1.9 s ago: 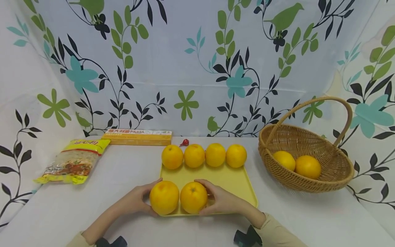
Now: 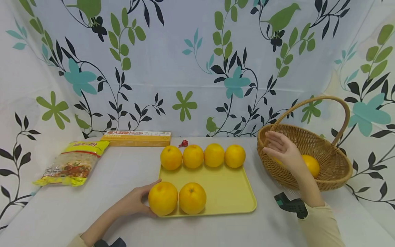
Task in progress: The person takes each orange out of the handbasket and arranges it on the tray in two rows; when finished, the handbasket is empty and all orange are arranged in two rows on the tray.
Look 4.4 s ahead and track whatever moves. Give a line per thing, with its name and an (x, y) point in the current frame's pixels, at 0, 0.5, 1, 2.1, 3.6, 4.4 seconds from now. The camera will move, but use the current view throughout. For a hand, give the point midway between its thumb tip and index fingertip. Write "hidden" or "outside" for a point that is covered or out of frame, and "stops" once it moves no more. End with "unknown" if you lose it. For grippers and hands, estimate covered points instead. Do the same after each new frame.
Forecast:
orange: (281, 161) (281, 161) (281, 161) (281, 161) hidden (283, 142)
right hand: (263, 140) (274, 138) (279, 144) (275, 162) unknown

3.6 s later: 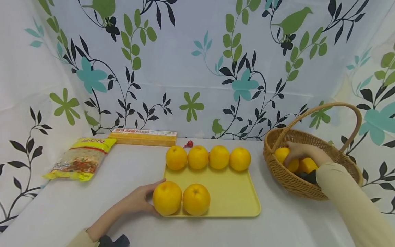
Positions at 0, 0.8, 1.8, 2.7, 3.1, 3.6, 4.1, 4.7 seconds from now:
orange: hidden (292, 146) (298, 146) (277, 160) (269, 166) (259, 169) (243, 176) (240, 183)

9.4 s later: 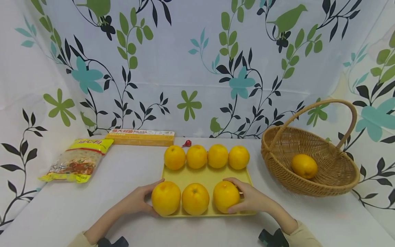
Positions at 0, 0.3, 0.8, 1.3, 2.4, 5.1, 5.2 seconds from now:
right hand: (221, 192) (221, 193) (221, 192) (223, 188) (275, 141) unknown

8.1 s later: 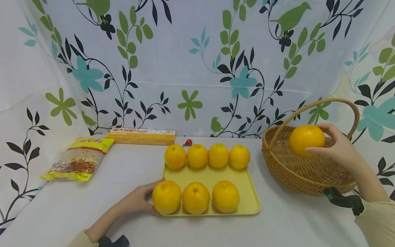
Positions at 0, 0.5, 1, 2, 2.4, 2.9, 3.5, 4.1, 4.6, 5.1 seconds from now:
orange: (307, 141) (301, 145) (283, 155) (262, 184) (258, 191) (256, 196) (253, 197) stops
right hand: (306, 137) (300, 142) (282, 152) (261, 181) (257, 187) (255, 191) (252, 192) (249, 192) (248, 190) (249, 189)

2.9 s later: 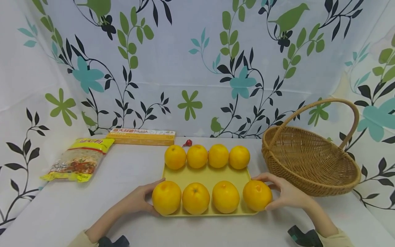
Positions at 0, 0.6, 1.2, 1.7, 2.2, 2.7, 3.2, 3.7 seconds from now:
right hand: (255, 191) (252, 192) (250, 192) (248, 190) (249, 189) (258, 183) (288, 151) unknown

